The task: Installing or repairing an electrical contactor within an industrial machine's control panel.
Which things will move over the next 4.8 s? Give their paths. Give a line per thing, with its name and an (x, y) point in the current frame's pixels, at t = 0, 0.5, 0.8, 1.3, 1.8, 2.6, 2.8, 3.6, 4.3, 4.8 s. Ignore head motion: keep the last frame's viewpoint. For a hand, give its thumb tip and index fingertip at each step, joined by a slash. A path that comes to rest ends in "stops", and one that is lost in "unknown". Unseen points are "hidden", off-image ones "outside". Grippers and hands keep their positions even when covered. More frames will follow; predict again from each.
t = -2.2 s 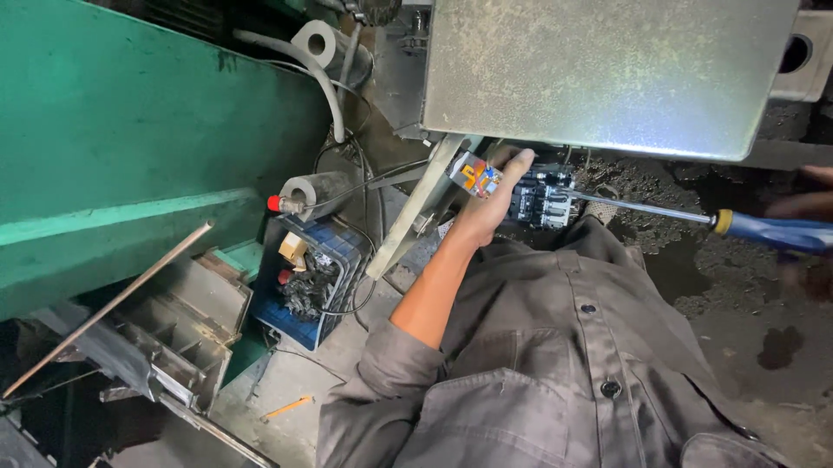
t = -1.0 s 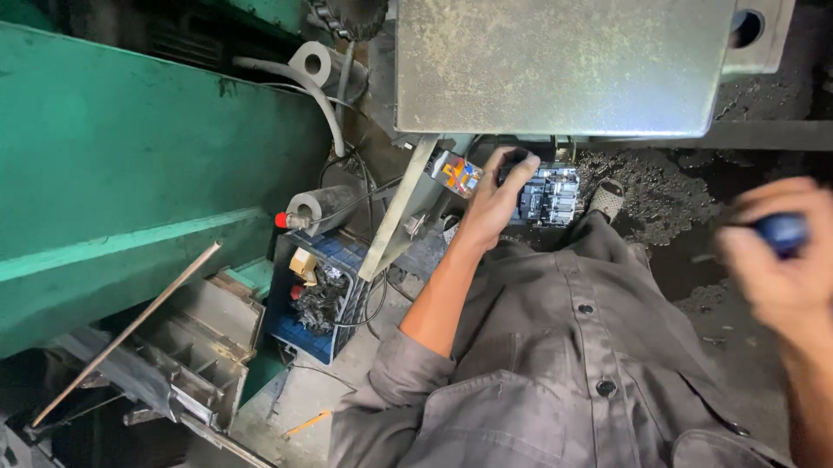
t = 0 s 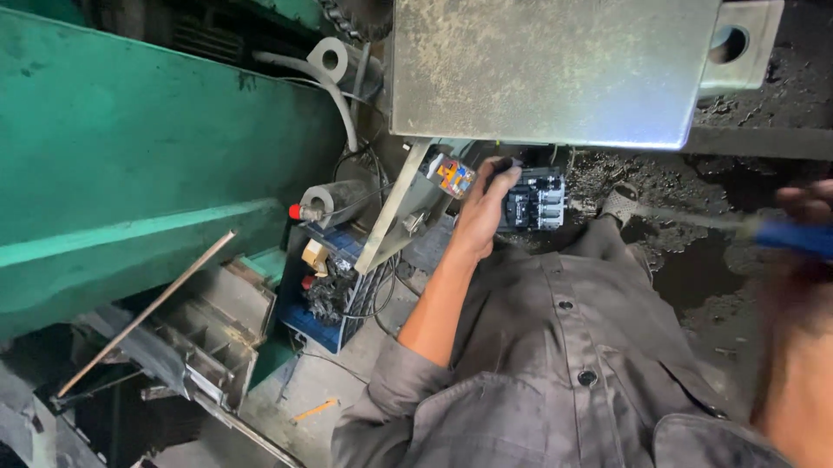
black and white electrical contactor: (534, 199) (527, 196) (526, 197) (530, 200) (532, 202) (531, 205) (532, 206) (531, 199) (541, 186) (541, 176)
blue and yellow handled screwdriver: (669, 221) (726, 228) (695, 214) (698, 215) (702, 219) (699, 209) (700, 217) (642, 212) (586, 208) (574, 199)
left hand: (513, 175)/(516, 168) (504, 170)/(509, 162) (503, 170)/(510, 163) (508, 172)/(515, 165) (510, 173)/(517, 167) (513, 175)/(516, 169) (513, 174)/(517, 169) (511, 166)/(517, 161) (509, 141)/(510, 135) (502, 142)/(493, 128)

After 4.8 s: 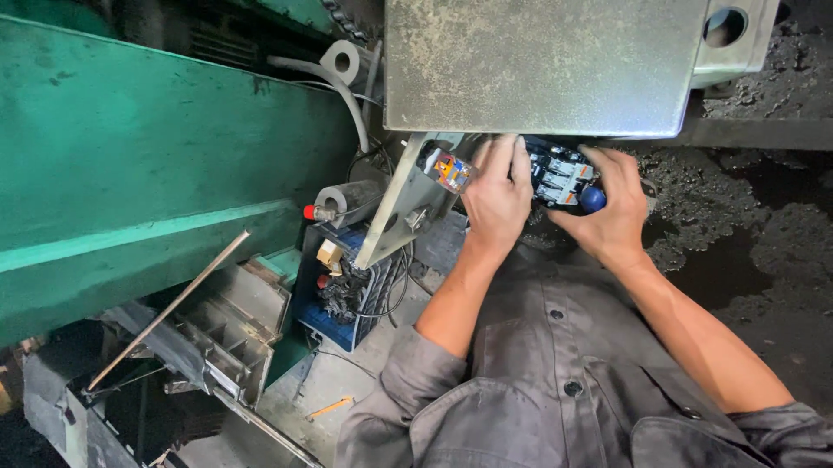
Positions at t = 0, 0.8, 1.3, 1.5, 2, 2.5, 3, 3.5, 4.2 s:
black and white electrical contactor: (557, 175) (559, 174) (549, 170) (549, 169) (550, 168) (544, 167) (534, 166) (540, 166) (541, 159)
blue and yellow handled screwdriver: (592, 199) (600, 195) (583, 195) (581, 196) (581, 195) (576, 197) (566, 179) stops
left hand: (518, 141)/(509, 127) (497, 162)/(512, 138) (508, 156)/(526, 137) (510, 153)/(528, 135) (511, 152)/(526, 135) (500, 155)/(511, 121) (502, 162)/(512, 136) (503, 160)/(522, 129) (501, 160)/(524, 113)
right hand: (554, 209)/(586, 149) (552, 205)/(587, 144) (542, 201)/(579, 144) (542, 200)/(580, 143) (541, 200)/(579, 142) (543, 195)/(575, 139) (537, 179)/(562, 139) (535, 178)/(568, 134) (533, 185)/(570, 131)

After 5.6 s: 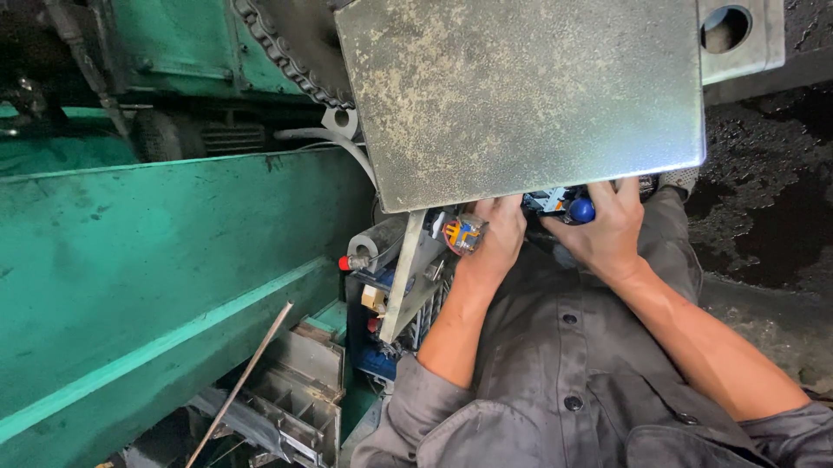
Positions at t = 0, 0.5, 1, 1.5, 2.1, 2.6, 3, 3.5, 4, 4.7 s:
black and white electrical contactor: (548, 199) (548, 199) (555, 190) (552, 193) (550, 197) (543, 197) (545, 199) (543, 206) (546, 213) (531, 230)
blue and yellow handled screwdriver: (581, 211) (578, 211) (581, 209) (579, 213) (573, 214) (571, 212) (576, 214) (576, 219) (570, 226) (562, 244)
left hand: (514, 200)/(526, 171) (515, 201)/(528, 170) (517, 195)/(536, 160) (508, 198)/(527, 160) (521, 200)/(539, 173) (556, 228)/(525, 182) (547, 221)/(522, 187) (504, 215)/(513, 174) (516, 215)/(529, 194) (549, 254)/(515, 218)
right hand: (547, 217)/(575, 164) (547, 217)/(573, 163) (548, 217)/(574, 163) (545, 220)/(574, 163) (544, 220)/(568, 163) (541, 218)/(567, 166) (547, 222)/(568, 168) (541, 233)/(565, 174) (535, 235)/(557, 174) (537, 245)/(555, 202)

